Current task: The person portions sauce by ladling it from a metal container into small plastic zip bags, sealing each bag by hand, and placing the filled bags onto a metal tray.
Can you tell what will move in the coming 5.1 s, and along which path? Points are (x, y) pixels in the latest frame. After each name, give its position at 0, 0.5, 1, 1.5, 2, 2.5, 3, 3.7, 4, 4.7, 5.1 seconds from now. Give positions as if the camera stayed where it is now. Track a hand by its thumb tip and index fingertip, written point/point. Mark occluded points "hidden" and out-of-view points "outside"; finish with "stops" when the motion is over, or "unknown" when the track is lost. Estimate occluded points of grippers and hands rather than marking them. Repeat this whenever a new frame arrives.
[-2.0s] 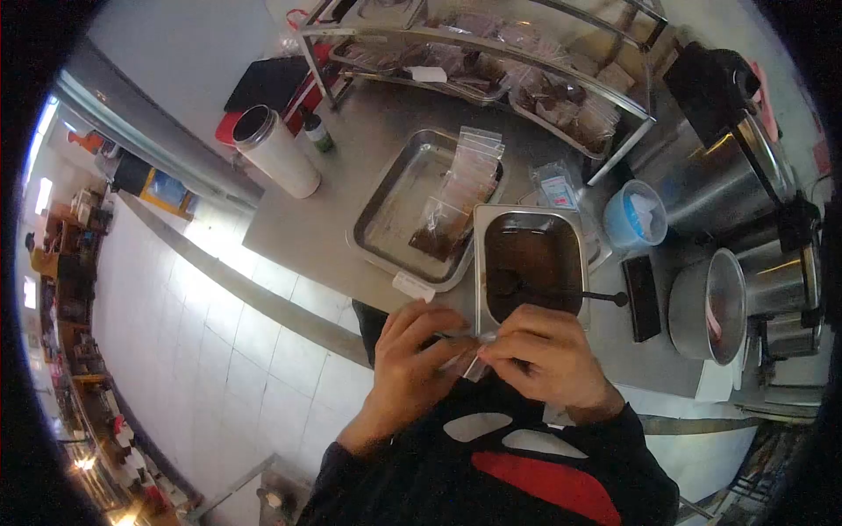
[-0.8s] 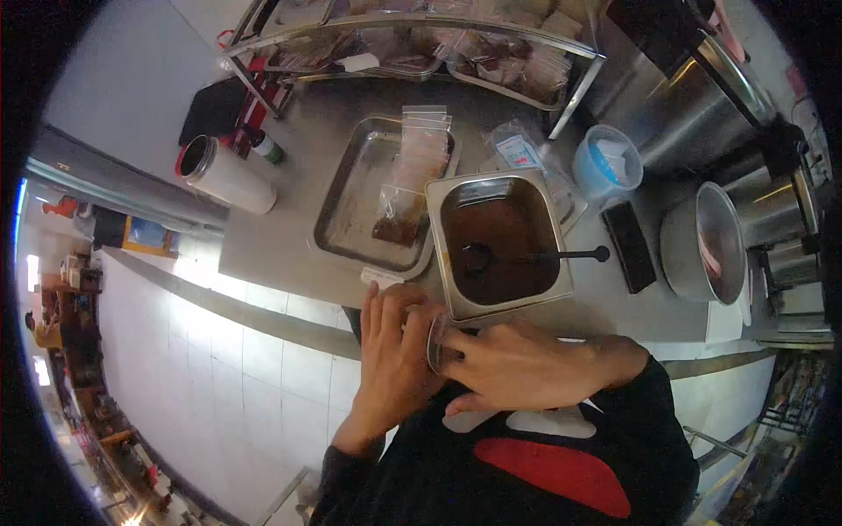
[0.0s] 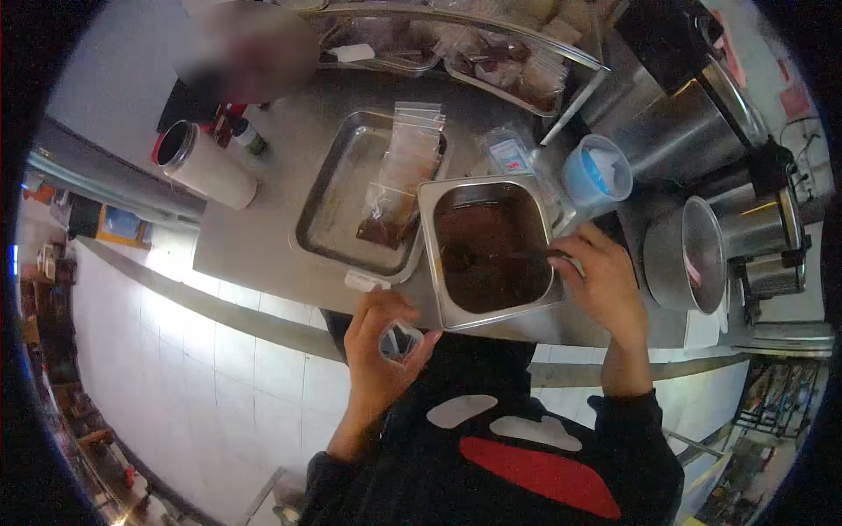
black ladle: (513, 255) (517, 278) (531, 282) (530, 277) (528, 275) (531, 275) (531, 273) (533, 254) (531, 252) (501, 284) (509, 303)
small clear zip bag: (399, 342) (394, 340) (424, 311) (429, 306) (429, 299) (430, 298) (429, 297) (429, 290) (430, 283) (430, 292) (426, 291)
left hand: (434, 334)/(411, 313) (429, 333)/(404, 319) (464, 314)/(438, 289) (465, 299)/(446, 289) (460, 292)/(443, 282) (459, 291)/(441, 283) (458, 291)/(441, 283) (456, 285)/(439, 270) (456, 278)/(438, 262) (450, 287)/(428, 256) (443, 301)/(427, 265)
right hand: (556, 263)/(557, 249) (556, 279)/(563, 270) (575, 285)/(580, 281) (572, 283)/(578, 280) (571, 281)/(576, 278) (570, 281)/(577, 278) (569, 281)/(575, 276) (586, 262)/(592, 261) (582, 259)/(589, 259) (574, 283)/(588, 269) (592, 302)/(609, 277)

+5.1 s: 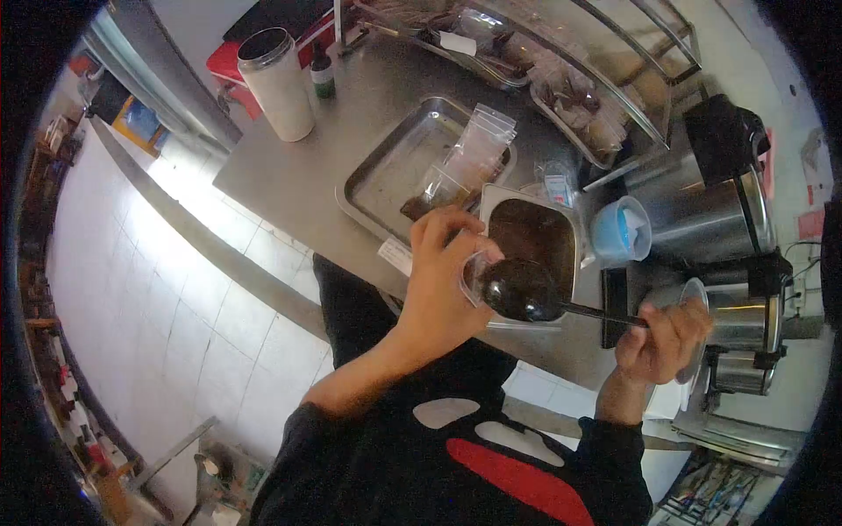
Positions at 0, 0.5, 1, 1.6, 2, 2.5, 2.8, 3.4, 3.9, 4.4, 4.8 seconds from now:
black ladle: (566, 306) (547, 281) (551, 281) hidden hidden hidden (551, 291) stops
small clear zip bag: (478, 279) (476, 284) (421, 283) (496, 344) (500, 339) (502, 338) (512, 334) (432, 220) stops
left hand: (486, 293)/(490, 255) (499, 288)/(485, 243) (444, 294)/(454, 262) (498, 372)/(522, 328) (501, 357)/(501, 343) (501, 352)/(503, 335) (501, 350)/(501, 335) (409, 193)/(418, 197) (435, 198)/(425, 171) (430, 225)/(418, 188) (386, 292)/(387, 267)
right hand: (626, 325)/(640, 310) (602, 309)/(610, 302) (597, 293)/(603, 290) (531, 362)/(561, 332) (531, 353)/(562, 324) (518, 347)/(546, 313) (505, 343)/(526, 321) (605, 326)/(626, 313) (636, 309)/(646, 304) (629, 225)/(630, 219) (641, 229)/(642, 225)

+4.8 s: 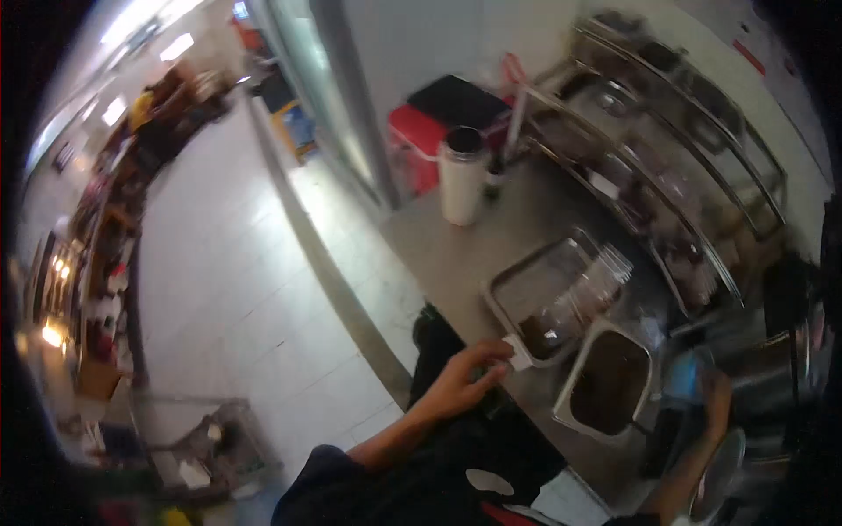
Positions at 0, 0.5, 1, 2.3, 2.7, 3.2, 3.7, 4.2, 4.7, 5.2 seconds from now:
small clear zip bag: hidden (721, 401) (551, 434) (562, 410) (558, 416) (566, 426) (562, 421) (535, 443) (537, 434) (511, 399)
left hand: (498, 371)/(506, 353) (529, 388)/(533, 374) (541, 421)/(545, 412) (541, 441)/(541, 433) (540, 445)/(541, 435) (546, 437)/(540, 426) (541, 433)/(546, 422) (529, 446)/(567, 410) (531, 442)/(558, 411) (531, 411)/(530, 391)
right hand: (706, 377)/(708, 373) (715, 407)/(717, 408) (565, 437)/(578, 417) (537, 445)/(557, 439) (542, 442)/(551, 442) (574, 424)/(586, 422) (560, 436)/(570, 430) (507, 487)/(522, 448) (507, 486)/(526, 452) (636, 436)/(661, 425)

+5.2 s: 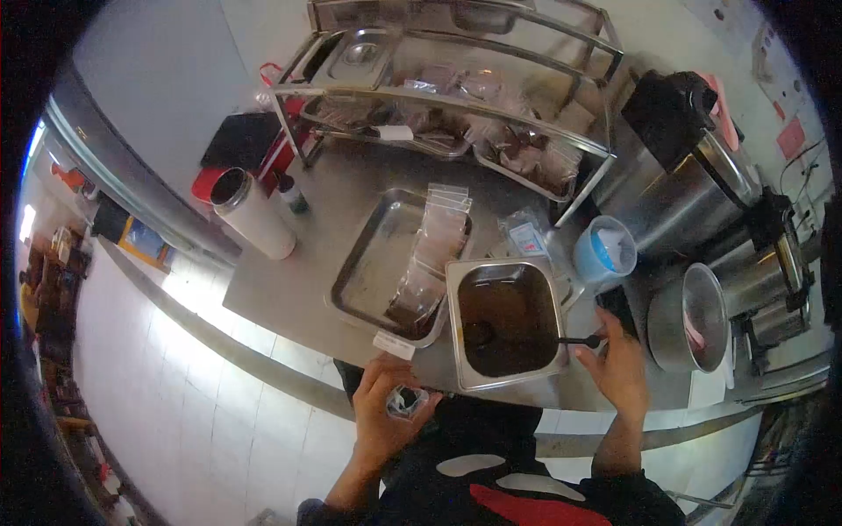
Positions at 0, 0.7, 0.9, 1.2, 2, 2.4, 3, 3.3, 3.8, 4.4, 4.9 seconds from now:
black ladle: (533, 339) (525, 342) (534, 343) (534, 339) (537, 338) (538, 330) (549, 317) (549, 314) (526, 335) (517, 345) (542, 321)
small clear zip bag: (405, 401) (409, 407) (417, 400) (429, 385) (439, 370) (443, 361) (452, 345) (460, 339) (452, 344) (451, 347) (448, 351)
left hand: (436, 398)/(415, 385) (437, 405)/(418, 390) (446, 399)/(429, 382) (464, 385)/(442, 365) (470, 367)/(454, 354) (470, 358)/(456, 346) (476, 344)/(462, 330) (480, 340)/(465, 322) (471, 347)/(447, 316) (468, 355)/(445, 321) (470, 352)/(450, 326)
right hand: (574, 351)/(596, 323) (560, 335)/(557, 329) (568, 342)/(570, 331) (571, 343)/(576, 334) (576, 341)/(583, 336) (580, 332)/(585, 329) (592, 322)/(599, 320) (598, 318)/(607, 314) (593, 346)/(608, 335) (583, 355)/(598, 344) (588, 338)/(597, 333)

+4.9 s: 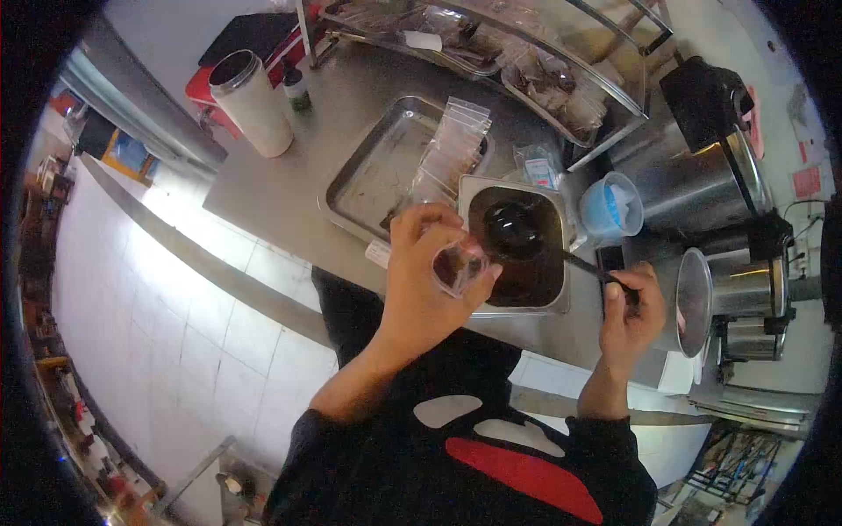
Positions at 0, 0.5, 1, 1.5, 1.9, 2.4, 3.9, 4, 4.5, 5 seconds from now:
black ladle: (559, 254) (541, 277) stops
small clear zip bag: (459, 267) (458, 308) (473, 326) (486, 334) (498, 329) (472, 302) (461, 313) (444, 304) (406, 219) (416, 218)
left hand: (483, 272)/(466, 239) (512, 320)/(491, 295) (499, 356)/(503, 277) (588, 505)/(602, 475) (526, 512)/(505, 439) (466, 311)/(462, 279) (470, 321)/(465, 313) (444, 303)/(442, 298) (392, 193)/(395, 193) (397, 173)/(398, 166)
right hand: (606, 280)/(614, 279) (519, 328)/(542, 297) (490, 331)/(497, 322) (500, 337)/(511, 329) (498, 329)/(514, 321) (472, 317)/(494, 310) (492, 320)/(507, 270) (505, 321)/(525, 269) (602, 326)/(628, 280) (655, 227)/(659, 213)

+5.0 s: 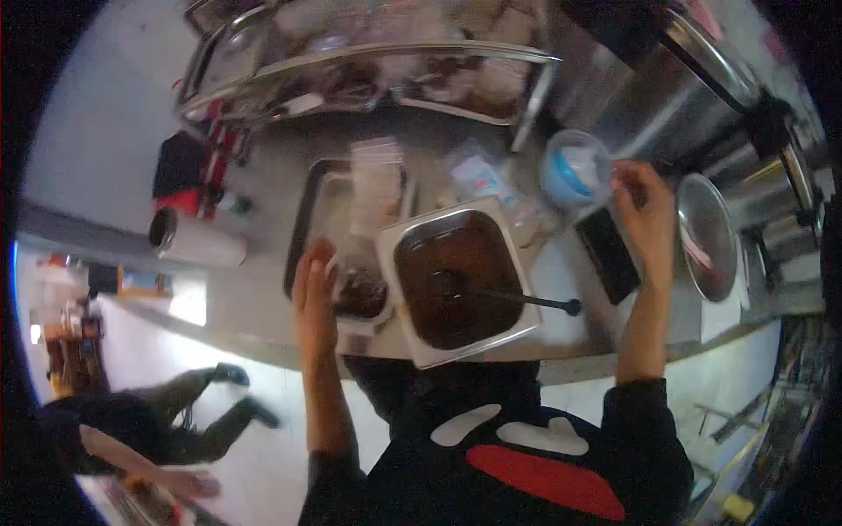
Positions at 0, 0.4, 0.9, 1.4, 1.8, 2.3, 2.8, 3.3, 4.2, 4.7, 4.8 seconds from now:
small clear zip bag: hidden hidden (592, 157) (634, 162) (405, 363) (373, 403) (399, 391) (374, 393) (376, 376) (372, 377) (395, 384)
left hand: (311, 262)/(323, 242) (227, 327)/(290, 272) (420, 525)/(430, 519) (207, 445)/(346, 465) (389, 381)/(394, 348) (377, 396)/(362, 388) (400, 415)/(384, 399) (388, 423)/(380, 414) (376, 399)/(361, 399) (391, 403)/(366, 397) (398, 397)/(380, 392)
right hand: (618, 184)/(617, 165) (583, 164)/(587, 157) (604, 155)/(603, 147) (641, 189)/(649, 188) (425, 381)/(428, 341) (406, 397)/(401, 389) (402, 413)/(412, 408) (394, 421)/(404, 407) (410, 384)/(422, 381) (417, 381)/(407, 377) (419, 387)/(411, 382)

